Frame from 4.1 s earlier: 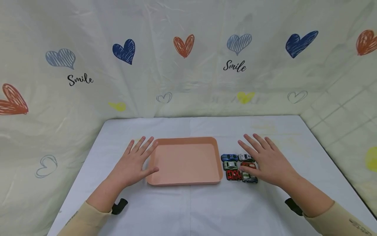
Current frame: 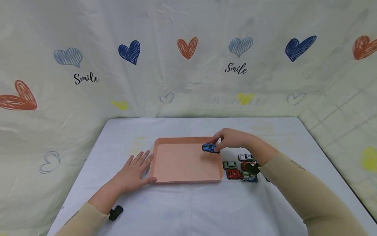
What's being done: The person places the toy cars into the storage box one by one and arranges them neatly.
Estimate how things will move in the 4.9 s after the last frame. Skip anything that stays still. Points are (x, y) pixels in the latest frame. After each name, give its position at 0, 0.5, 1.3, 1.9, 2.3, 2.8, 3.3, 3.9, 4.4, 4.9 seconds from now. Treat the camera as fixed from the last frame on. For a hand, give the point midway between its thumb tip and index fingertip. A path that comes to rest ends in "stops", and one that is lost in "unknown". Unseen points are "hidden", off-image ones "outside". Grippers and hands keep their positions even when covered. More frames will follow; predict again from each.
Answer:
blue toy car: (210, 148) (194, 149) (175, 163) (171, 169) stops
right hand: (215, 148) (198, 149) (179, 163) (174, 169) (174, 169) (173, 167) (181, 161) (206, 156) (231, 159) (233, 162)

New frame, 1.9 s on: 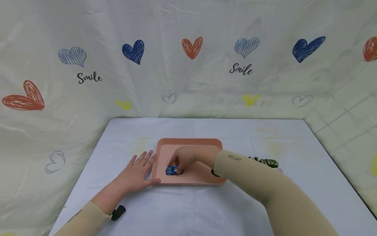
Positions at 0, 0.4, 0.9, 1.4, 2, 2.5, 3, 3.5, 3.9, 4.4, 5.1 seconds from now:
pale green toy car: (234, 168) (234, 168) (234, 168) (234, 168) (234, 168) (234, 168) (234, 168) (233, 168) (233, 167) (234, 164) (235, 156)
right hand: (177, 170) (176, 171) (176, 168) (184, 163) (210, 158) (235, 162) (237, 165) (237, 168) (237, 168) (236, 165) (238, 156)

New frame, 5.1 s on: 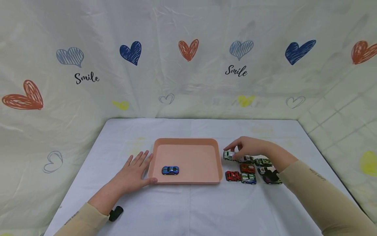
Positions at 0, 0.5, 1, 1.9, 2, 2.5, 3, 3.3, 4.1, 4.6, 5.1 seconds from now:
pale green toy car: (230, 155) (222, 151) (203, 149) (178, 154) (176, 156) (173, 158) stops
right hand: (233, 155) (225, 150) (206, 149) (179, 154) (178, 156) (174, 157) (173, 157) (174, 156) (183, 148) (205, 149) (229, 160)

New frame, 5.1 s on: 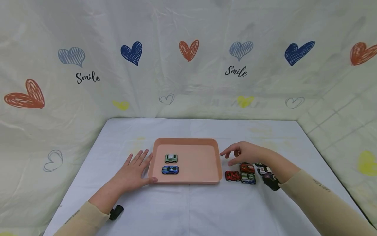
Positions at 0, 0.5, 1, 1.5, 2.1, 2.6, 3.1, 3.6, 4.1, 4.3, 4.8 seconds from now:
red toy car: (233, 176) (233, 176) (233, 175) (232, 173) (233, 165) (230, 152) (215, 145) (190, 141) (179, 142) (175, 145) (172, 148)
right hand: (230, 160) (237, 168) (236, 176) (236, 176) (237, 167) (233, 154) (218, 147) (194, 143) (182, 146) (178, 148) (176, 149)

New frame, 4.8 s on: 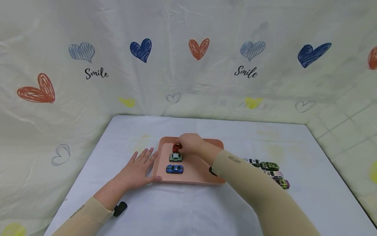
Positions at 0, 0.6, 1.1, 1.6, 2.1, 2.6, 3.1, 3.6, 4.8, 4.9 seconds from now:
right hand: (182, 148) (179, 148) (180, 148) (180, 147) (184, 141) (203, 136) (230, 148) (253, 156) (254, 161) (254, 161)

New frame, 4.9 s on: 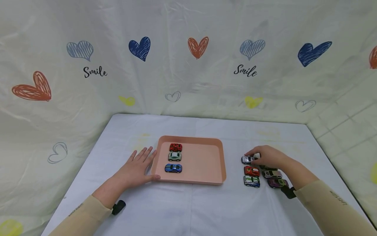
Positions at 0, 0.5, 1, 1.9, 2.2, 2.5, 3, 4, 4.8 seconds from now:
white toy police car: (250, 159) (250, 156) (243, 153) (209, 154) (200, 156) (196, 162) (193, 169) stops
right hand: (253, 161) (253, 158) (247, 153) (212, 155) (203, 157) (198, 163) (196, 170) (195, 170) (206, 159)

